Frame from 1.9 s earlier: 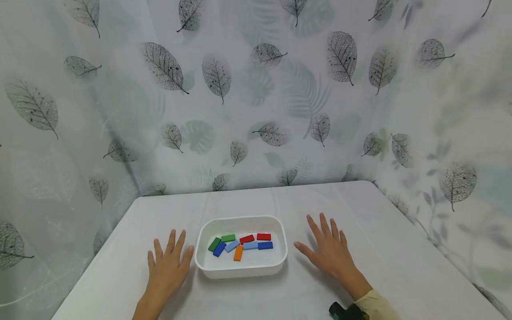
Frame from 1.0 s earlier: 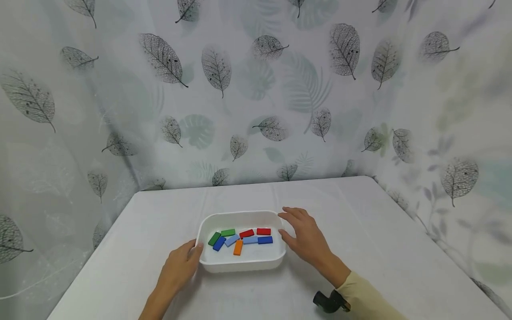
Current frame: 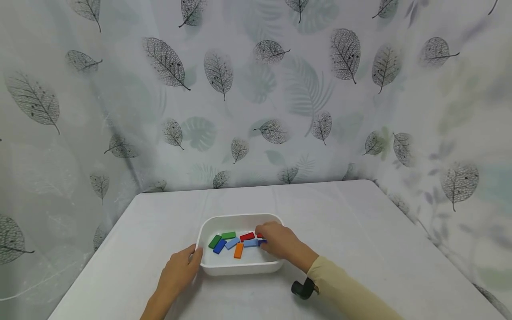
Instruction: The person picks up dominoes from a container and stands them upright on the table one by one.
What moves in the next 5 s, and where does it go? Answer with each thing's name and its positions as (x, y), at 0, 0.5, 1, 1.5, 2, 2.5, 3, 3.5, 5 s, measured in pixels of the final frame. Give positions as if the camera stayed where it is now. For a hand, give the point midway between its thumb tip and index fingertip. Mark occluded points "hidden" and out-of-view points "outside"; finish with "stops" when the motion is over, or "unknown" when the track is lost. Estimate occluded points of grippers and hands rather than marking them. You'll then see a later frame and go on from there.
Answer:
dark blue domino: (262, 242) (261, 243) (260, 244) (260, 243) (260, 241) (259, 239) (257, 236) (260, 228) (287, 217)
right hand: (260, 243) (264, 246) (261, 246) (261, 245) (260, 245) (260, 243) (255, 238) (260, 230) (288, 215)

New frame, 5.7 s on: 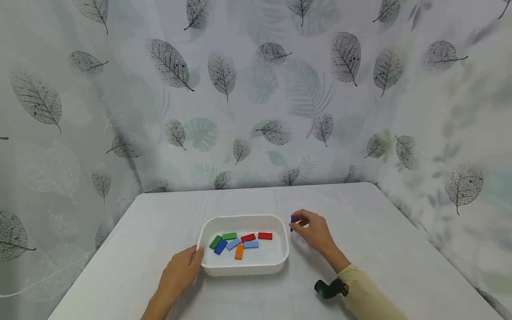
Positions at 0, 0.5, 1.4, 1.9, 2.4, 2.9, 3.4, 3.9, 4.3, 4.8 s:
right hand: (293, 221) (294, 225) (294, 227) (295, 224) (280, 214) (262, 222) (260, 232) (261, 238) stops

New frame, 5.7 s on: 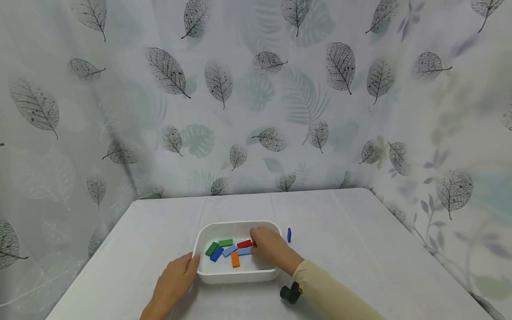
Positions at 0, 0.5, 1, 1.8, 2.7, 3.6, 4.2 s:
red domino: (254, 244) (253, 244) (254, 241) (256, 227) (275, 215) (292, 217) (297, 222)
right hand: (255, 247) (253, 250) (253, 248) (255, 230) (274, 218) (292, 218) (297, 222)

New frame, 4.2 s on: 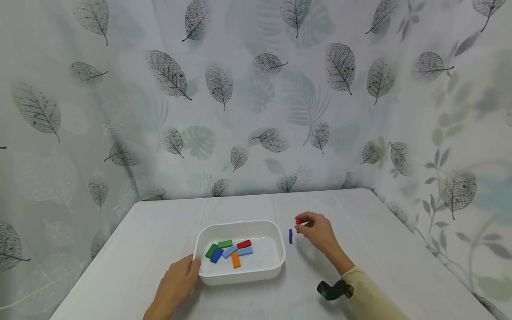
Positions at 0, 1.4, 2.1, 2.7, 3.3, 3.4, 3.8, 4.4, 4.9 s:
red domino: (298, 223) (299, 234) stops
right hand: (298, 223) (300, 233) (301, 232) (286, 219) (247, 240) (245, 241) (242, 247) (244, 256) (241, 254)

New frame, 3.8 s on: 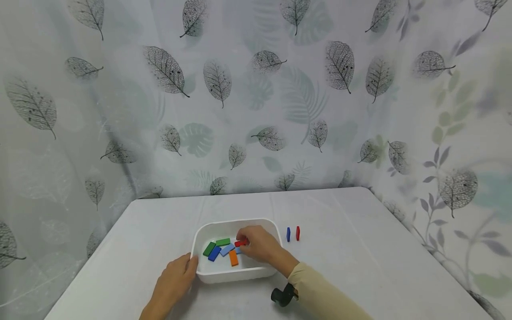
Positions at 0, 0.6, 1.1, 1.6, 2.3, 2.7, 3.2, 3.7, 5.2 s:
light blue domino: (239, 251) (242, 251) (241, 250) (241, 249) (244, 240) (253, 227) (276, 214) (294, 214) (307, 230)
right hand: (240, 246) (242, 254) (239, 253) (239, 252) (243, 243) (253, 229) (276, 215) (294, 215) (308, 229)

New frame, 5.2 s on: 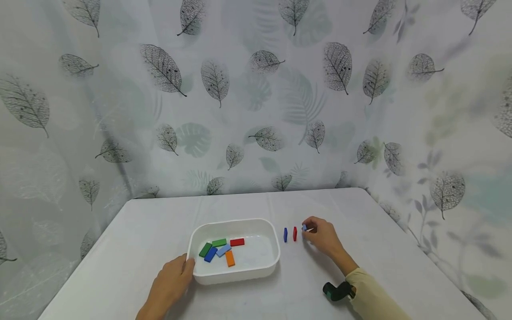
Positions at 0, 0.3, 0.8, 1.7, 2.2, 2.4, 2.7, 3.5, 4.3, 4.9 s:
right hand: (305, 229) (305, 232) (305, 232) (286, 215) (259, 227) (249, 234) (240, 241) (234, 253) (232, 257) (231, 256)

